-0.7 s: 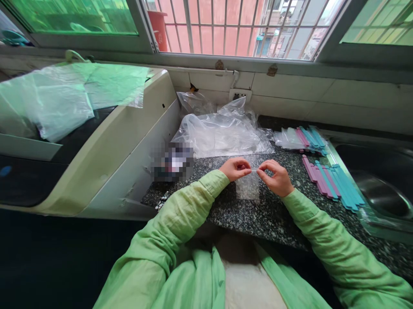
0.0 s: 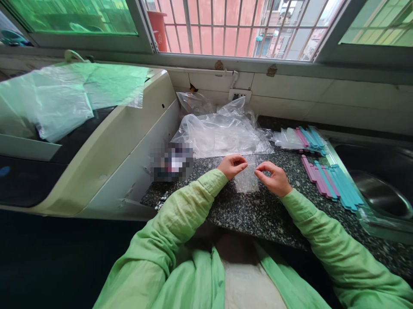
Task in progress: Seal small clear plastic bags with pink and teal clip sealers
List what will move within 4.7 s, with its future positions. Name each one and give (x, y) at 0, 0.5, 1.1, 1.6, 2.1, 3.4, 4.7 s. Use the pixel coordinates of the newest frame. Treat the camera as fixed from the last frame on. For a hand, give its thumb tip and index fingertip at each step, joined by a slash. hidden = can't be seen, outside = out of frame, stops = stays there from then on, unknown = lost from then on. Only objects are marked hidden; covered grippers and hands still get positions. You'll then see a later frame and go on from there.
left hand: (251, 165)/(246, 167) (252, 168)/(246, 168) (252, 167)/(244, 167) (252, 167)/(244, 168) (250, 165)/(244, 167) (244, 159)/(240, 162) (240, 154)/(237, 157)

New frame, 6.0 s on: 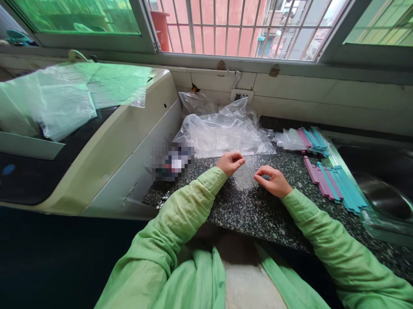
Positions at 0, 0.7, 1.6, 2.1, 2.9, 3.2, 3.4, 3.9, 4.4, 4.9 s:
pink clip sealer: (310, 170) (310, 170) (310, 170) (310, 170) (310, 170) (310, 170) (310, 170) (312, 169) (302, 165) (267, 170)
left hand: (247, 160)/(243, 163) (251, 166)/(246, 167) (255, 171)/(248, 170) (252, 166)/(245, 166) (254, 166)/(246, 168) (253, 166)/(247, 167) (251, 163)/(245, 165) (247, 163)/(245, 165) (247, 163)/(244, 165) (247, 166)/(246, 168)
right hand: (255, 175)/(257, 179) (254, 175)/(257, 179) (256, 173)/(259, 177) (259, 170)/(261, 174) (263, 167)/(264, 171) (262, 166)/(263, 170) (276, 161)/(277, 164) (303, 160)/(309, 162) (295, 160)/(300, 161) (262, 168)/(264, 167)

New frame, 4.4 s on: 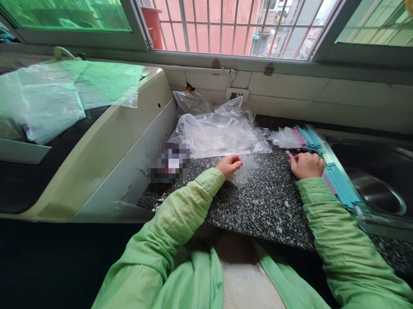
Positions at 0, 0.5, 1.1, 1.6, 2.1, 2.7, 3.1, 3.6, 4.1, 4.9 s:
small clear plastic bag: (243, 172) (242, 176) (241, 178) stops
pink clip sealer: (297, 163) (263, 169) (253, 170) stops
left hand: (244, 163)/(240, 165) (244, 165)/(243, 168) (244, 169)/(248, 170) (250, 162)/(248, 172) (248, 158)/(244, 170) stops
right hand: (290, 158)/(295, 159) (258, 168)/(260, 166) (251, 171)/(253, 171) (248, 172)/(251, 172) (250, 172)/(252, 171) (252, 173)/(256, 174) stops

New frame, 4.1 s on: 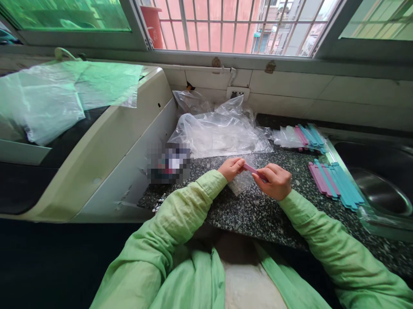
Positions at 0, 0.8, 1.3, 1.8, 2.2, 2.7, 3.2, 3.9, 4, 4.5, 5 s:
small clear plastic bag: (243, 179) (242, 180) (242, 180) (241, 180) (242, 180) (242, 179) (242, 178) (241, 176) (241, 176) (239, 174) (238, 172)
pink clip sealer: (253, 171) (252, 171) (252, 171) (252, 170) (252, 169) (252, 169) (252, 168) (254, 167) (254, 167) (257, 167) (261, 166)
left hand: (248, 158)/(245, 169) (248, 158)/(245, 169) (249, 158)/(245, 169) (249, 157)/(246, 170) (248, 156)/(245, 169) (247, 156)/(245, 168) (245, 157)/(244, 168) (243, 154)/(243, 165) (243, 153)/(242, 165) (240, 152)/(240, 163) (239, 149)/(238, 160)
right hand: (254, 173)/(258, 174) (254, 174)/(258, 176) (254, 174)/(258, 176) (255, 174)/(258, 174) (254, 174)/(258, 173) (255, 173)/(258, 171) (257, 173)/(259, 170) (262, 170)/(264, 168) (262, 170)/(265, 168) (266, 169)/(269, 166) (270, 167)/(273, 166)

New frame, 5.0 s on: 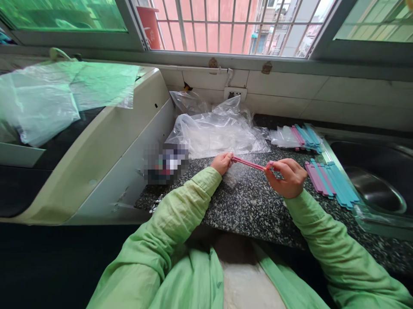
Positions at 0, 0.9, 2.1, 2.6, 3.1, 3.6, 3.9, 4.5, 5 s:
small clear plastic bag: (236, 172) (233, 168) (230, 166) (229, 164) (229, 164) (229, 164) (229, 165) (233, 169) (233, 170)
left hand: (236, 149)/(235, 161) (230, 146)/(232, 158) (226, 144)/(226, 154) (224, 144)/(225, 153) (222, 145)/(225, 153) (225, 143)/(226, 154) (225, 146)/(226, 154) (229, 148)/(229, 158) (229, 149)/(229, 159)
right hand: (266, 167)/(269, 165) (270, 167)/(273, 167) (273, 166)/(275, 166) (272, 166)/(275, 165) (271, 166)/(274, 165) (271, 165)/(274, 165) (268, 167)/(273, 168) (258, 170)/(263, 164) (258, 169)/(260, 165)

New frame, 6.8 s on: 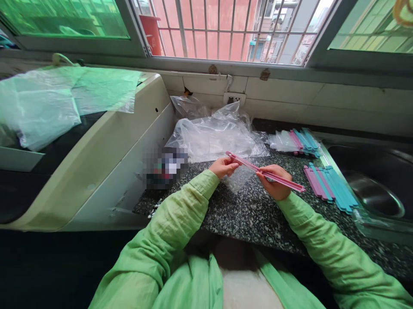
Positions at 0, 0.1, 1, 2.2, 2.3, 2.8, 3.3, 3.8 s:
pink clip sealer: (260, 171) (260, 171) (257, 173) (248, 168) (248, 168) (245, 166) stops
left hand: (242, 164)/(241, 164) (241, 164)/(241, 164) (241, 159)/(232, 163) (241, 158)/(236, 165) stops

